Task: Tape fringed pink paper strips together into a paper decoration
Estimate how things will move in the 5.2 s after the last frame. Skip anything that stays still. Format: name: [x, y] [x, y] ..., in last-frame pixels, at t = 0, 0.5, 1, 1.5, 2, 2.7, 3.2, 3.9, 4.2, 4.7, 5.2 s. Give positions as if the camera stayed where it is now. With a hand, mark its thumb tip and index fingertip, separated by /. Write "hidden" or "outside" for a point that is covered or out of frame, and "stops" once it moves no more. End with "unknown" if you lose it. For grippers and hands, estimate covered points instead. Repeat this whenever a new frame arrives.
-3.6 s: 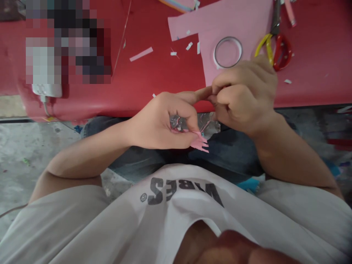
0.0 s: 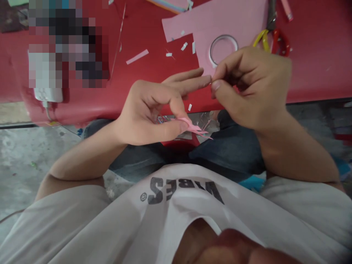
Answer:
fringed pink woven paper piece: [193, 128] [196, 124] [187, 109] [188, 136] [196, 138] [195, 135] [193, 116] [183, 112] [186, 110] [188, 117] [190, 116]
small piece of double-sided tape: [211, 80] [208, 70] [212, 66] [216, 61] [209, 68] [215, 66] [207, 71] [195, 78] [204, 76] [215, 74] [199, 98]
left hand: [184, 130]/[189, 127] [188, 125]/[191, 127] [183, 112]/[183, 113] [176, 140]/[180, 132] [186, 139]/[191, 134] [183, 137]/[190, 133] [192, 113]/[186, 114] [190, 100]/[187, 104] [189, 101]/[185, 82] [191, 109]/[199, 95] [189, 106]/[189, 104]
right hand: [213, 85]/[214, 85] [205, 74]/[207, 77] [195, 111]/[195, 44] [217, 71]/[220, 73] [212, 81]/[207, 85] [219, 72]/[220, 73] [222, 64]/[219, 65] [197, 102]/[194, 84] [196, 101]/[206, 78] [198, 107]/[207, 75] [207, 107]/[203, 101]

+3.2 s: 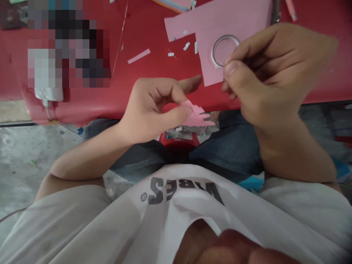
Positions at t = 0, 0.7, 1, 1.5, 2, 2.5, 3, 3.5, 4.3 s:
fringed pink woven paper piece: [195, 117] [185, 113] [188, 111] [191, 118] [193, 117] [189, 115] [189, 116] [191, 115] [187, 115]
small piece of double-sided tape: [211, 71] [199, 78] [208, 77] [219, 75] [203, 100] hidden hidden hidden hidden
left hand: [194, 114]/[189, 115] [194, 101]/[190, 105] [192, 102]/[189, 82] [194, 110]/[202, 97] [192, 107]/[191, 105] [187, 104]/[193, 103] [187, 101]/[198, 106] [188, 101]/[196, 105] [187, 101]/[193, 100]
right hand: [227, 65]/[224, 66] [200, 103]/[198, 85] [199, 102]/[210, 79] [201, 108]/[212, 76] [210, 109]/[206, 103] [200, 102]/[199, 100] [198, 103]/[198, 103] [192, 106]/[211, 92] [196, 104]/[195, 99]

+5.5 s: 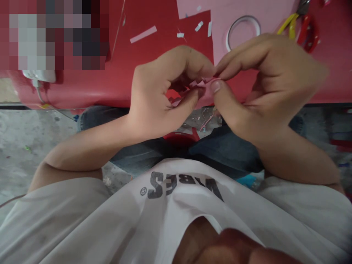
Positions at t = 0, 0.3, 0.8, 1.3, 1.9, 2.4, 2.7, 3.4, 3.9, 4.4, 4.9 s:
fringed pink woven paper piece: [201, 94] [202, 96] [209, 78] [203, 83] [197, 85] [196, 85] [193, 85] [193, 87] [197, 82] [197, 71] [203, 81]
left hand: [210, 96]/[219, 83] [218, 88]/[219, 64] unknown
right hand: [217, 87]/[221, 85] [216, 81]/[221, 82] [232, 59]/[237, 50] [221, 63]/[233, 44] [212, 79]/[227, 42] [208, 78]/[223, 43] [203, 85]/[224, 48] [213, 82]/[226, 43] [218, 67]/[246, 35] [226, 48]/[258, 25] [206, 64]/[237, 29]

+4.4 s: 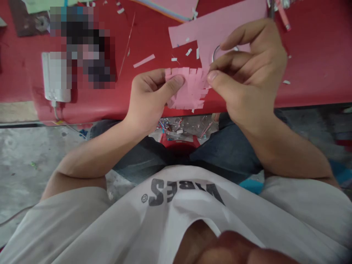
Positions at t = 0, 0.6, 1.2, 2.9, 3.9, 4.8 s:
fringed pink woven paper piece: [187, 88] [193, 94] [179, 103] [192, 134] [188, 107] [186, 116]
narrow pink paper strip: [144, 61] [144, 61] [144, 61] hidden hidden [193, 93]
left hand: [185, 77]/[183, 88] [193, 83]/[189, 97] [178, 97]/[175, 106] [190, 135]/[191, 128] [187, 100]/[187, 103] [194, 101]/[189, 103]
right hand: [206, 72]/[225, 57] [193, 82]/[213, 58] [183, 58]/[185, 53] unknown

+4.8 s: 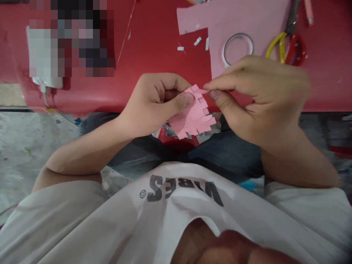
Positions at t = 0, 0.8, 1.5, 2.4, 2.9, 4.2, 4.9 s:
fringed pink woven paper piece: [191, 115] [190, 113] [191, 106] [190, 109] [189, 108] [186, 105] [185, 108]
narrow pink paper strip: [205, 91] [202, 94] [201, 91] [200, 94] [199, 97] stops
left hand: [203, 100]/[195, 101] [200, 101]/[193, 101] [194, 104]/[192, 103] [198, 105]/[193, 98] [195, 104]/[205, 77] [201, 106]/[202, 79] [201, 105]/[204, 81]
right hand: [213, 95]/[206, 92] [210, 98]/[203, 96] [208, 102]/[205, 107] [203, 103]/[205, 111] [206, 105]/[206, 108] [207, 100]/[205, 106] [207, 105]/[206, 110]

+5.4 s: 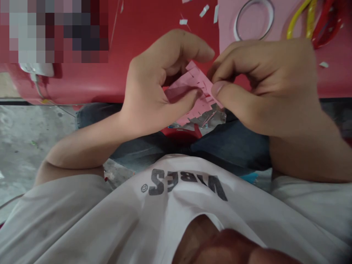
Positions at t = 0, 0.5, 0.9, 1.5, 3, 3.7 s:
fringed pink woven paper piece: [191, 96] [189, 95] [189, 95] [190, 90] [186, 88] [187, 92]
narrow pink paper strip: [206, 84] [205, 84] [201, 79] [200, 76] [205, 67] [200, 69]
right hand: [218, 89]/[219, 97] [216, 88]/[216, 96] [214, 86]/[212, 93] [223, 88]/[215, 89] [208, 86]/[211, 83] [206, 92]/[198, 72]

